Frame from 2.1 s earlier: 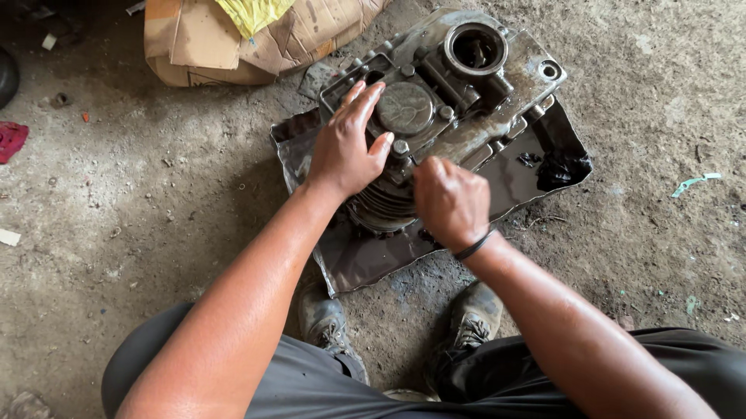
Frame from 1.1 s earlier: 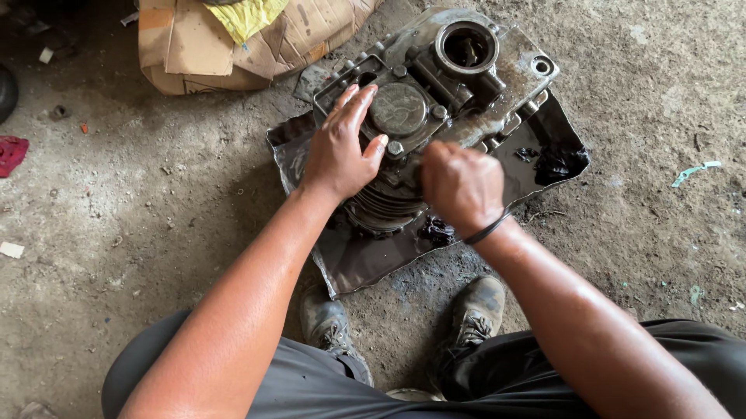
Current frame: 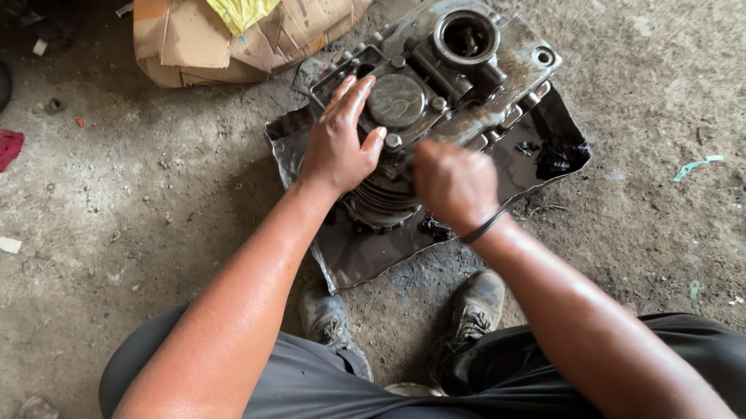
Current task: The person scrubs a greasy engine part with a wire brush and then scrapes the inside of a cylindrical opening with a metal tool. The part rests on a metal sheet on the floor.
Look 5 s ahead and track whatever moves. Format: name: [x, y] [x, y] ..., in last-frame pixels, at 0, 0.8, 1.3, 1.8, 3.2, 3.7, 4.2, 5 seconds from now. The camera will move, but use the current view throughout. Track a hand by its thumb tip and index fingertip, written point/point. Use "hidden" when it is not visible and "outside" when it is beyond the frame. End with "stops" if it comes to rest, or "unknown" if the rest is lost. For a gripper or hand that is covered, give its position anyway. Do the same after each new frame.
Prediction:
right hand: [424, 152]/[432, 166] [429, 144]/[435, 154] [427, 144]/[431, 155] [420, 153]/[429, 157] [431, 140]/[439, 157] [418, 151]/[419, 155] [423, 154]/[424, 159] [423, 154]/[430, 161]

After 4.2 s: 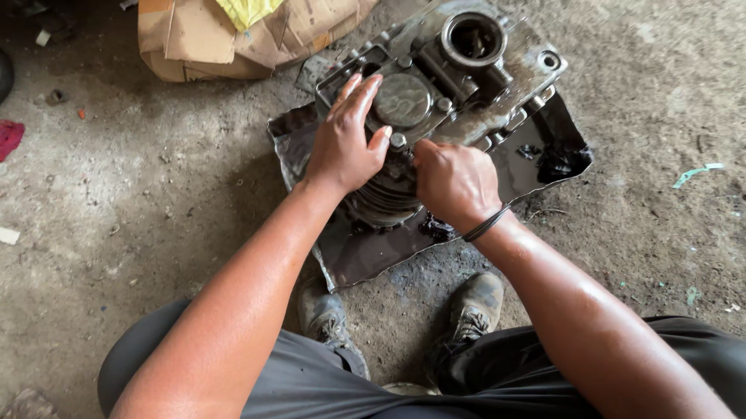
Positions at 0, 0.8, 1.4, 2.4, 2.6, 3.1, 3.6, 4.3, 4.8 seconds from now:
right hand: [429, 154]/[430, 159] [429, 154]/[436, 161] [432, 141]/[434, 156] [416, 158]/[427, 168] [438, 140]/[450, 161] [426, 145]/[440, 162] [426, 146]/[435, 160] [431, 152]/[438, 166] [427, 147]/[439, 158]

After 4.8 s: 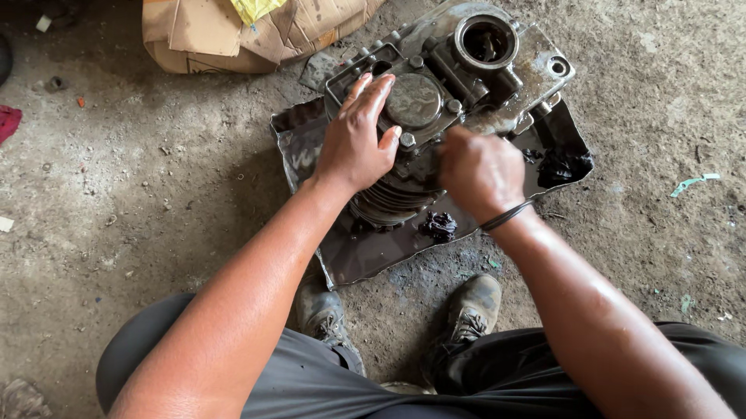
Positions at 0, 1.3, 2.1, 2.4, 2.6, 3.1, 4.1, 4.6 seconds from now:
right hand: [434, 147]/[445, 158] [436, 157]/[434, 162] [441, 146]/[450, 155] [470, 130]/[473, 137] [440, 156]/[446, 167] [437, 151]/[444, 162] [434, 153]/[442, 167] [435, 143]/[442, 163]

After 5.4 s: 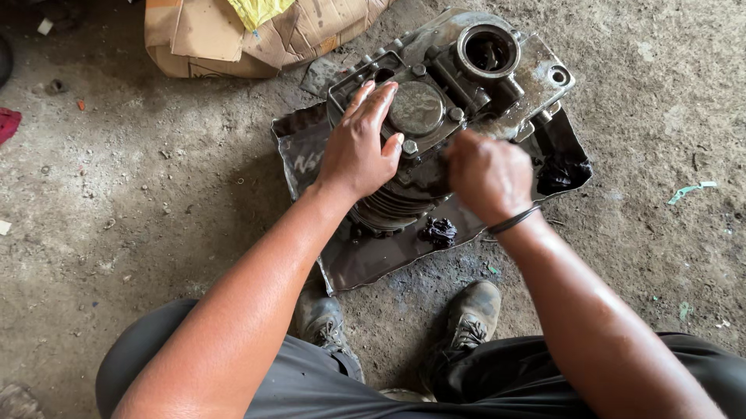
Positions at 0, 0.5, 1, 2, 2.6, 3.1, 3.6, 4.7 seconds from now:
thin metal scraper tool: hidden hidden hidden hidden [435, 150] [437, 151] hidden [380, 192]
left hand: [396, 135]/[389, 82] [397, 135]/[390, 82] [396, 135]/[389, 81] [396, 137]/[389, 82] [396, 136]/[390, 82] [396, 137]/[390, 83] [395, 137]/[389, 86] [407, 119]/[405, 126]
right hand: [454, 144]/[456, 153] [456, 138]/[461, 154] [457, 136]/[465, 151] [460, 140]/[458, 153] [448, 149]/[452, 156] [444, 151]/[450, 157] [445, 150]/[456, 156] [478, 215]/[491, 217]

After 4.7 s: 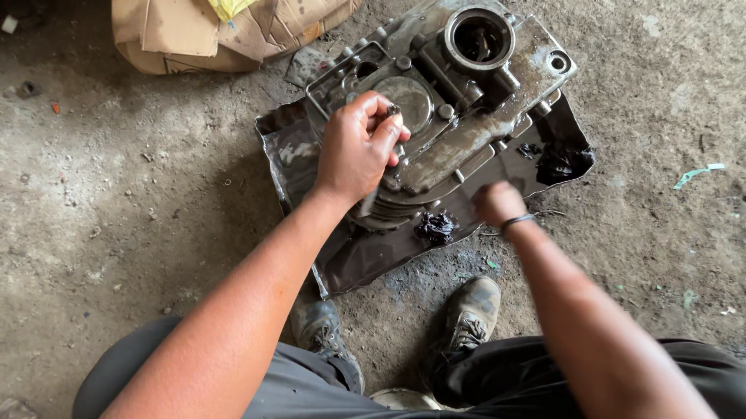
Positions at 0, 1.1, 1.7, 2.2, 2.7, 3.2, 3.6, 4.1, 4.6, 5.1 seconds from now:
thin metal scraper tool: [372, 196] [380, 162] [400, 104] hidden hidden hidden hidden hidden hidden hidden
black oily scrubbing wad: [437, 227] [495, 172] [519, 188] [437, 124] [415, 109] [449, 96] [467, 149] [546, 95] [488, 145] [465, 152]
left hand: [397, 116]/[395, 124] [402, 110]/[401, 121] [411, 106]/[409, 108] [426, 117]/[433, 120] [425, 112]/[439, 119] [402, 120]/[412, 101] [413, 120]/[398, 73] stops
right hand: [480, 207]/[494, 209] [460, 206]/[459, 201] [482, 196]/[476, 173] [417, 134]/[425, 83] [413, 79]/[434, 60] [450, 51]/[469, 73] [439, 152]/[453, 142] [480, 122]/[488, 112] [437, 159]/[446, 145] [426, 170]/[434, 149]

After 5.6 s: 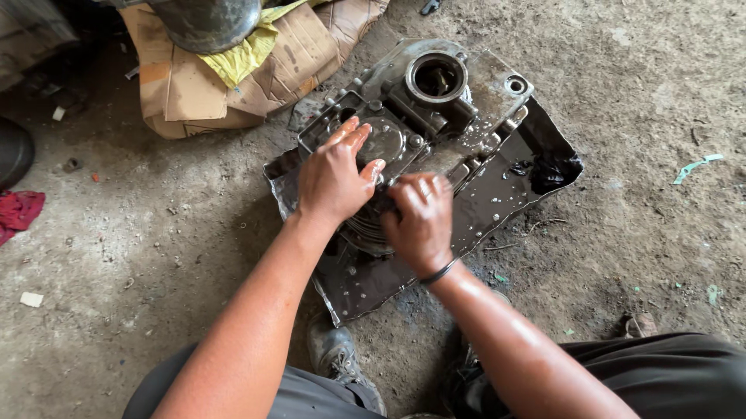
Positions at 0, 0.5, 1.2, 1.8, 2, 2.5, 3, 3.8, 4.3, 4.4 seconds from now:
black oily scrubbing wad: [390, 203] [407, 190] [421, 173] [394, 198] [419, 175] [427, 171] [442, 155] [377, 216] [399, 191] [409, 188]
right hand: [399, 208]/[400, 190] [413, 191]/[414, 172] [423, 176]/[427, 155] [404, 194]/[403, 178] [422, 177]/[422, 162] [424, 171]/[427, 161] [433, 163]/[439, 145] [383, 214]/[381, 198] [401, 188]/[409, 171] [411, 186]/[416, 166]

